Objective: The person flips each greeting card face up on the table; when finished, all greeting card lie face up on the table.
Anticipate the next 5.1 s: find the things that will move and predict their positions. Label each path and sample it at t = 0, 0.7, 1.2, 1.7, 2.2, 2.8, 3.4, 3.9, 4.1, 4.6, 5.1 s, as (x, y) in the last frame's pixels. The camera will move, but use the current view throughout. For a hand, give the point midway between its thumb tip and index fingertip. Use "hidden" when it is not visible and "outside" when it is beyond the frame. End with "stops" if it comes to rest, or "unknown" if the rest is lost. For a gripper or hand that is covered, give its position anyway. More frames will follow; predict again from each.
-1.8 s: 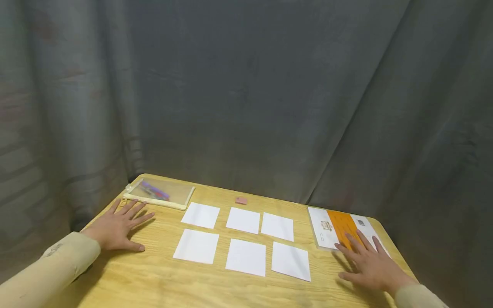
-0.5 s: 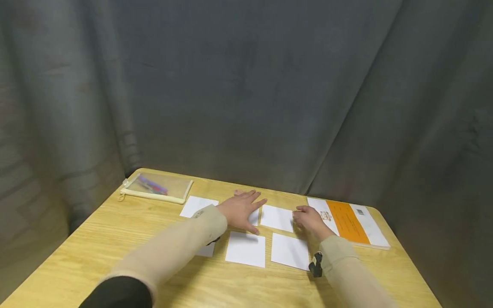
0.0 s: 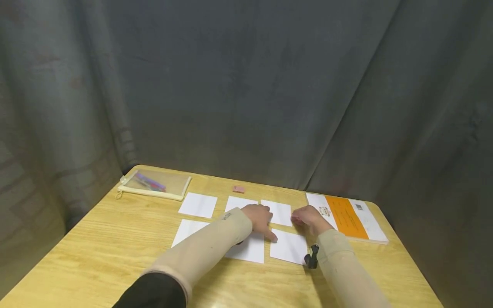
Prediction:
greeting card with four red characters: (277, 214) (276, 213) (280, 211) (285, 207) (286, 201) (281, 207) (280, 215) stops
left hand: (276, 232) (274, 233) (274, 225) (270, 211) (271, 206) (270, 203) (268, 228) (271, 227) (267, 213) (244, 209) (246, 220)
right hand: (297, 217) (295, 215) (298, 211) (306, 205) (306, 206) (301, 214) (300, 222) (300, 220) (291, 212) (264, 206) (259, 207)

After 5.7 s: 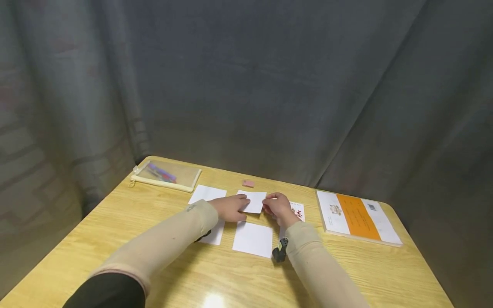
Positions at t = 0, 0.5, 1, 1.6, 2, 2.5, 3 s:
greeting card with six red characters: (251, 202) (257, 196) (255, 192) (253, 195) (251, 200) (250, 203) (250, 205)
left hand: (251, 210) (242, 201) (241, 193) (238, 190) (241, 199) (242, 213) (241, 201)
right hand: (267, 201) (276, 197) (275, 197) (271, 201) (267, 205) (268, 208) (264, 203)

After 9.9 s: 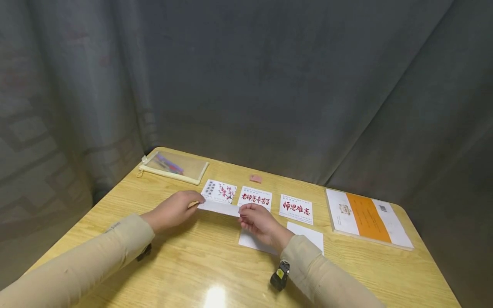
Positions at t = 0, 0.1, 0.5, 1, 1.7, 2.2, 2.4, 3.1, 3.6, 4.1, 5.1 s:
greeting card with five red characters: (219, 208) (219, 208) (219, 209) (216, 217) (211, 222) (209, 221) stops
greeting card with pink carnations: (257, 237) (257, 237) (257, 237) (257, 237) (257, 237) (257, 237) (257, 237) (257, 237) (260, 233) (261, 230) (264, 222)
left hand: (203, 207) (203, 206) (203, 207) (202, 209) (212, 230) (210, 229) (211, 229) (262, 249) (263, 247) (265, 239) (247, 223)
right hand: (241, 214) (241, 212) (239, 216) (235, 220) (230, 226) (263, 220) (281, 223) (284, 237) (282, 233) (280, 230) (286, 221)

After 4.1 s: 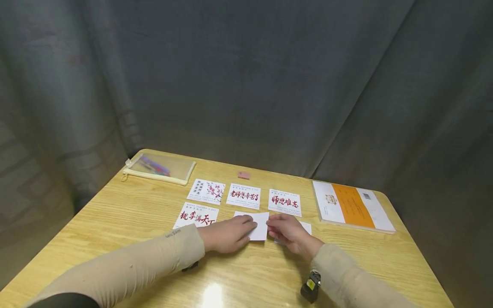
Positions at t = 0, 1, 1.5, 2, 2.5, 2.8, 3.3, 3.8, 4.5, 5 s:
greeting card with pink carnations: (251, 226) (253, 217) (251, 210) (247, 217) (245, 227) stops
greeting card with six red characters: (295, 233) (295, 233) (295, 233) (295, 233) (295, 233) (295, 233) (295, 233) (295, 233) (295, 231) (300, 222)
left hand: (256, 234) (236, 220) (234, 213) (232, 202) (246, 241) (244, 244) (256, 236) (293, 246) (288, 258) (285, 241)
right hand: (270, 224) (275, 215) (273, 216) (267, 225) (265, 233) (272, 229) (310, 225) (320, 233) (321, 230) (320, 220)

